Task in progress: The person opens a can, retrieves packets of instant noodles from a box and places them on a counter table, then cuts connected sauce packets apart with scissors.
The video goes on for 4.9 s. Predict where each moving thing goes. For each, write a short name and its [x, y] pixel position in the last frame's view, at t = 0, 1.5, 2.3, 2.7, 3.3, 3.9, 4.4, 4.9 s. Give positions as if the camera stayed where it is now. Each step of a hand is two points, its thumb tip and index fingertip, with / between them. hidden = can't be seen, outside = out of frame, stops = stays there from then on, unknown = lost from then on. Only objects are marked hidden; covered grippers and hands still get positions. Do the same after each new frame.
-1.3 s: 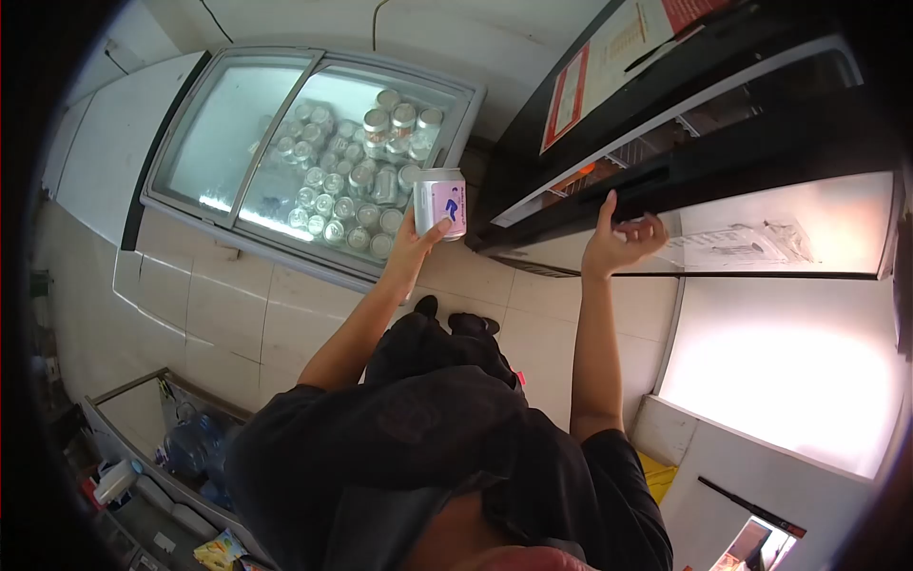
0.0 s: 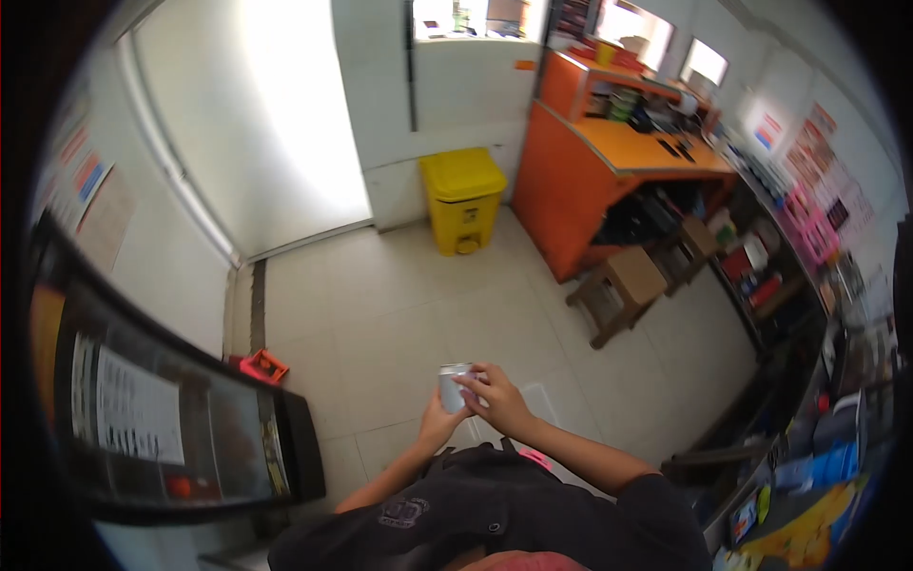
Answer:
silver drink can with pink label: [455, 387] [725, 274] [781, 259] [784, 248] [798, 239] [795, 209] [792, 191] [785, 180]
left hand: [473, 406]/[454, 383] [719, 291]/[711, 282] [784, 268]/[777, 267] [787, 255]/[780, 256] [801, 246]/[794, 245] [798, 216]/[791, 213] [796, 195]/[789, 194] [789, 185]/[780, 183]
right hand: [466, 394]/[457, 378] [734, 269]/[737, 265] [784, 257]/[786, 254] [787, 246]/[789, 244] [801, 237]/[802, 234] [798, 209]/[797, 205] [796, 193]/[796, 188] [789, 181]/[789, 176]

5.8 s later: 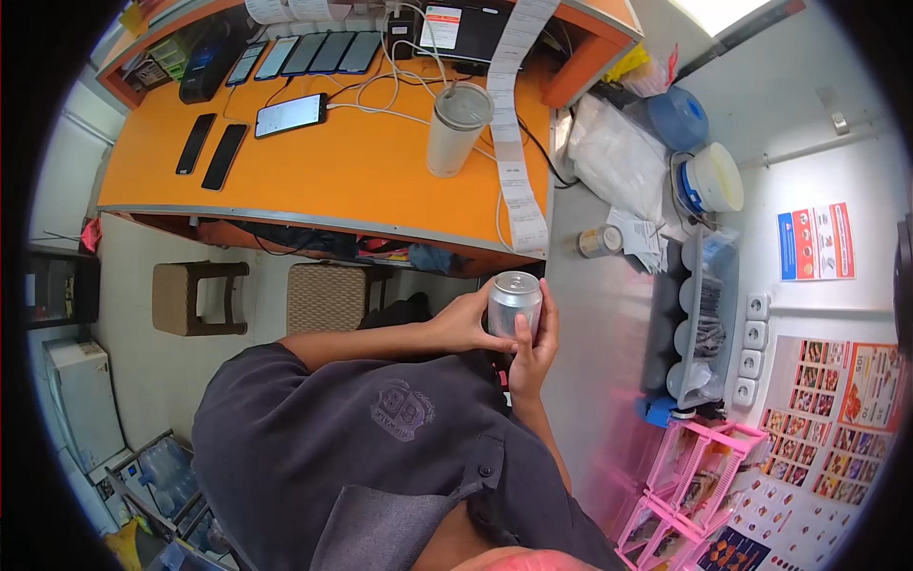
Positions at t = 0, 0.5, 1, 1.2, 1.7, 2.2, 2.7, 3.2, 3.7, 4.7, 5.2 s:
silver drink can with pink label: [514, 307] [487, 282] [476, 300] [474, 303] [465, 305] [481, 263] [495, 223] [487, 225] [454, 213] [498, 214] [499, 211]
left hand: [515, 351]/[511, 282] [497, 326]/[485, 255] [479, 342]/[478, 280] [476, 345]/[475, 283] [467, 346]/[466, 286] [490, 310]/[485, 239] [510, 264]/[491, 192] [502, 262]/[480, 198] [458, 243]/[439, 183] [496, 246]/[495, 199] [504, 239]/[494, 197]
right hand: [521, 316]/[543, 286] [500, 289]/[514, 260] [492, 310]/[505, 282] [488, 312]/[502, 286] [479, 314]/[495, 289] [499, 285]/[512, 266] [522, 245]/[538, 227] [517, 245]/[531, 230] [468, 231]/[497, 208] [510, 231]/[537, 220] [519, 226]/[534, 217]

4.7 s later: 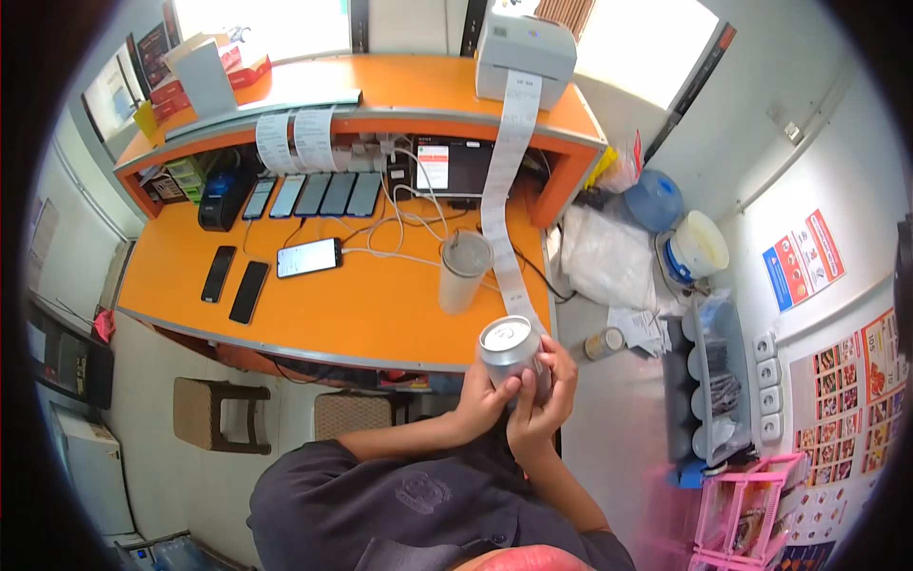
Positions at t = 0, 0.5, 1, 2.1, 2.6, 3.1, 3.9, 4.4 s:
silver drink can with pink label: [512, 355] [513, 351] [517, 353] [523, 365] [526, 365] [529, 369] [533, 374] [527, 368]
left hand: [514, 381]/[507, 338] [520, 373]/[506, 337] [520, 375]/[511, 339] [527, 377]/[517, 340] [528, 376]/[520, 339] [529, 374]/[524, 339] [522, 370]/[534, 343] [519, 362]/[530, 341]
right hand: [524, 369]/[544, 357] [530, 363]/[541, 353] [534, 369]/[546, 355] [530, 382]/[553, 363] [532, 385]/[554, 364] [530, 400]/[556, 370] [517, 404]/[559, 365] [511, 402]/[551, 357]

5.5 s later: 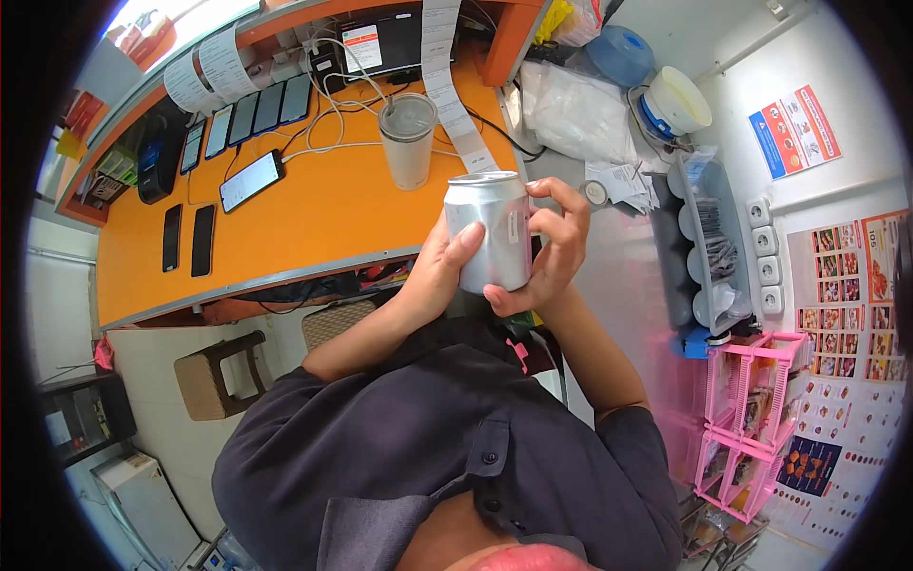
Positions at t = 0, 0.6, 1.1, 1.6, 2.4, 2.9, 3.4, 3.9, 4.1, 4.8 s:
silver drink can with pink label: [488, 231] [471, 238] [472, 245] [475, 245] [478, 234] [473, 226] [479, 225] stops
left hand: [475, 225]/[490, 198] [465, 219]/[488, 200] [469, 229]/[486, 207] [474, 227]/[489, 205] [461, 206]/[496, 203] [467, 208]/[487, 192] [465, 205]/[489, 197] [473, 208]/[486, 193] stops
right hand: [477, 282]/[524, 216] [522, 238]/[507, 220] [508, 232]/[512, 221] [510, 230]/[511, 218] [507, 229]/[503, 208] [501, 213]/[506, 199] [501, 211]/[510, 202] [504, 209]/[515, 203] [509, 206]/[518, 201] [514, 203]/[523, 203]

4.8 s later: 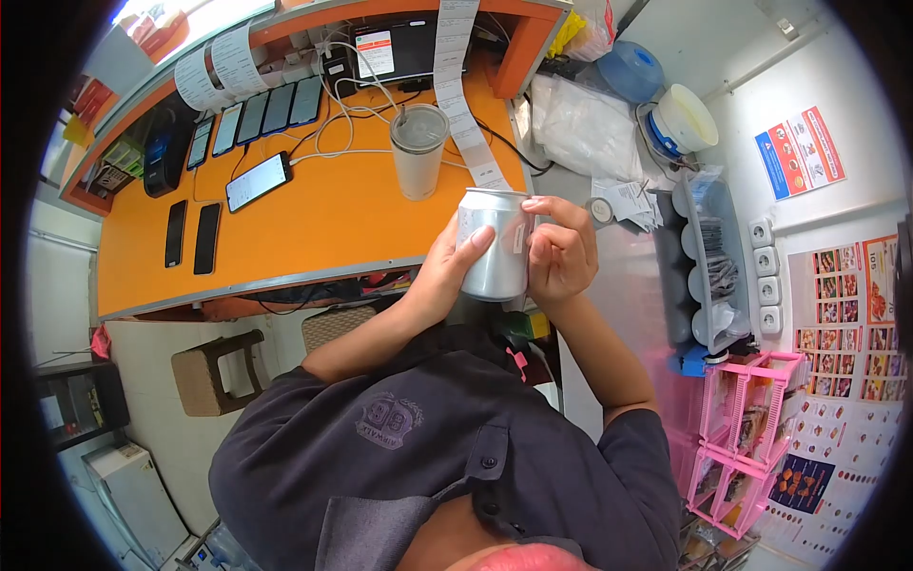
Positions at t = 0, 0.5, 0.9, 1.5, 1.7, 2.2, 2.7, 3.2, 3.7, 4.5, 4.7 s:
silver drink can with pink label: [495, 244] [493, 245] [495, 250] [490, 240] [488, 240] [482, 236] [490, 238] [496, 237] [504, 239] [482, 222] [483, 223]
left hand: [487, 230]/[496, 208] [488, 231]/[495, 207] [484, 233]/[499, 214] [485, 231]/[492, 203] [485, 230]/[490, 199] [481, 222]/[487, 197] [480, 221]/[492, 202] [483, 224]/[495, 199] [493, 224]/[503, 201] [464, 206]/[480, 188] [469, 208]/[482, 187]
right hand: [526, 226]/[535, 225] [526, 221]/[535, 221] [527, 225]/[539, 224] [537, 237]/[539, 216] [531, 232]/[535, 216] [523, 227]/[520, 205] [532, 225]/[528, 203] [549, 231]/[548, 203] [549, 232]/[554, 217] [515, 210]/[519, 190] [520, 208]/[529, 195]

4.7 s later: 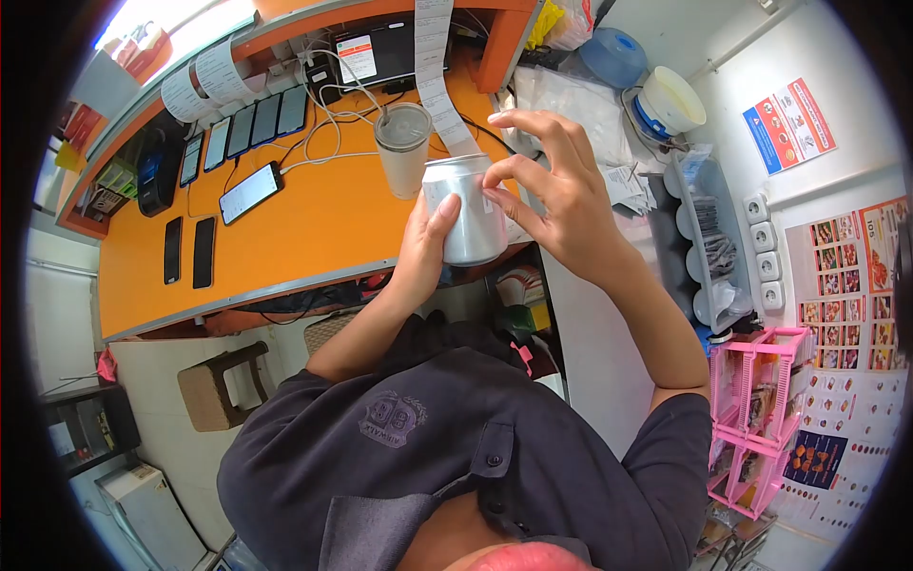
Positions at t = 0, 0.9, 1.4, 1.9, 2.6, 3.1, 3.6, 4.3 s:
silver drink can with pink label: [465, 210] [451, 202] [452, 200] [445, 196] [447, 201] [437, 195] [441, 196] [446, 198]
left hand: [450, 197]/[464, 177] [439, 190]/[449, 171] [438, 187]/[449, 170] [433, 186]/[449, 170] [434, 195]/[446, 172] [423, 186]/[433, 166] [436, 186]/[440, 167] [442, 186]/[445, 167]
right hand: [499, 191]/[507, 178] [488, 181]/[493, 169] [478, 180]/[476, 151] [492, 203]/[491, 181] [474, 184]/[478, 168] [486, 197]/[491, 169] [479, 187]/[478, 169] [483, 194]/[482, 178]

